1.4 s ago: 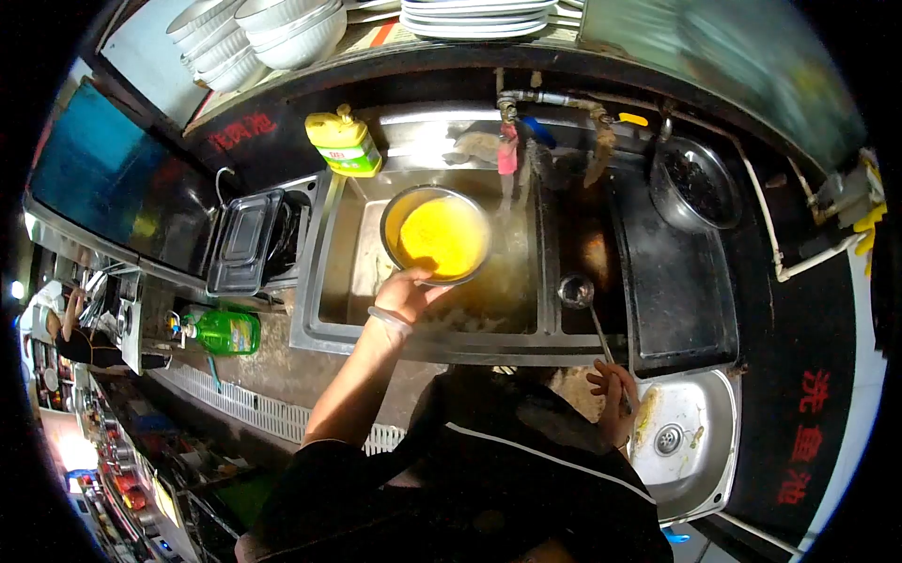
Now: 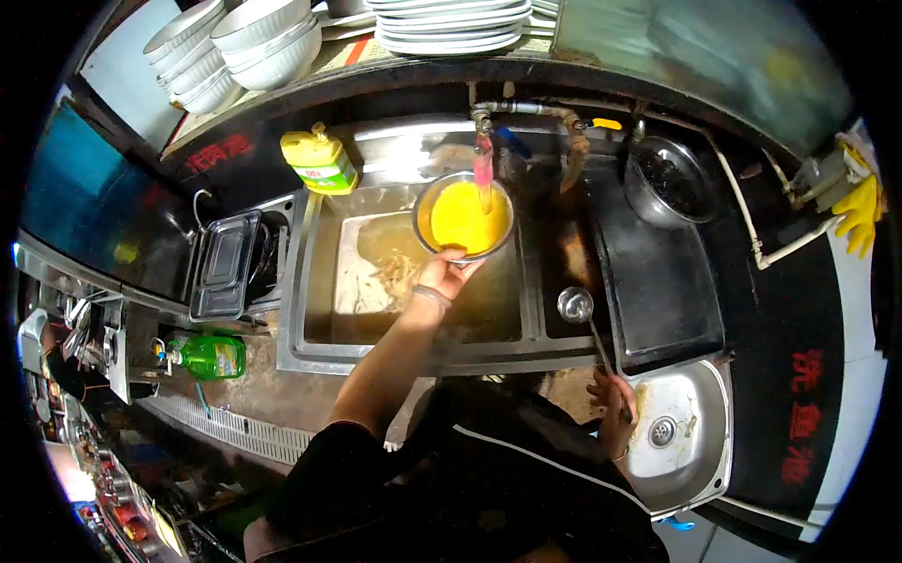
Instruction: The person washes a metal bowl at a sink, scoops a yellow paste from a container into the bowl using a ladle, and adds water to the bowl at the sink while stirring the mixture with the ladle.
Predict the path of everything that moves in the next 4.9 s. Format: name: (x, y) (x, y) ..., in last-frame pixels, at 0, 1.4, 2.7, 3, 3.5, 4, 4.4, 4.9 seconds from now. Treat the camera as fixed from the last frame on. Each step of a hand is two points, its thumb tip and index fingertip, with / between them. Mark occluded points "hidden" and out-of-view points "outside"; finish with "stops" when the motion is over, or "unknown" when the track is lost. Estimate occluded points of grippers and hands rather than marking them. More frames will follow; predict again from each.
metal bowl with yellow contents: (464, 218) (483, 225) (447, 259) (426, 271) (422, 269) (431, 259) stops
long-handled metal ladle: (595, 336) (593, 344) (484, 261) (456, 281) (440, 294) (458, 257) (471, 274) (472, 280)
left hand: (462, 252)/(464, 239) (477, 259)/(483, 245) (445, 298)/(456, 284) (426, 310)/(434, 294) (423, 309)/(433, 294) (430, 299)/(441, 284) (433, 296)/(444, 280) (428, 293)/(437, 274)
right hand: (616, 389)/(611, 375) (614, 398)/(607, 385) (528, 322)/(499, 305) (489, 340)/(481, 327) (486, 284)/(472, 296) (509, 325)/(485, 313) (509, 309)/(497, 302) (521, 356)/(502, 342)

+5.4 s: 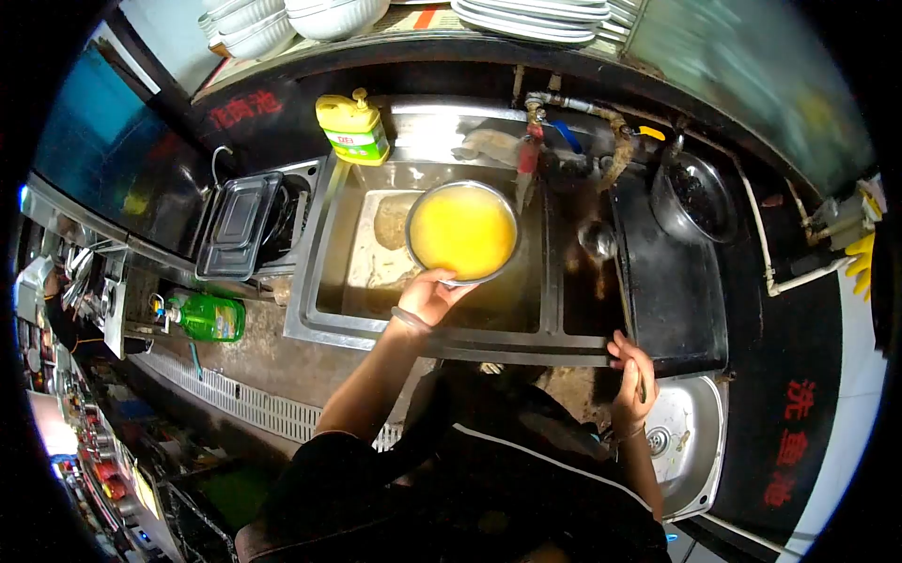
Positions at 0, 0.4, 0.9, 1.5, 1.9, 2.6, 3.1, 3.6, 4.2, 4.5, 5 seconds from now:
metal bowl with yellow contents: (462, 232) (461, 236) (465, 238) (469, 225) (474, 219) (467, 213) (469, 206) (516, 193) (510, 197) (509, 204) (508, 205)
long-handled metal ladle: (617, 289) (618, 324) (612, 330) (607, 332) (609, 335) (604, 339) (606, 339) (623, 344) (625, 333) (626, 332) (617, 277)
left hand: (454, 273)/(462, 256) (453, 274)/(459, 259) (458, 270)/(463, 256) (461, 257)/(463, 241) (467, 251)/(469, 237) (460, 250)/(461, 231) (465, 241)/(465, 224) (510, 227)/(511, 214) (506, 232)/(508, 217) (504, 238)/(508, 225) (493, 242)/(502, 236)
right hand: (632, 362)/(625, 344) (634, 382)/(627, 369) (632, 383)/(625, 370) (627, 385)/(621, 371) (626, 387)/(621, 373) (622, 389)/(617, 375) (622, 388)/(617, 374) (640, 394)/(633, 379) (652, 387)/(641, 371) (656, 321)/(646, 314) (568, 143)/(576, 131)

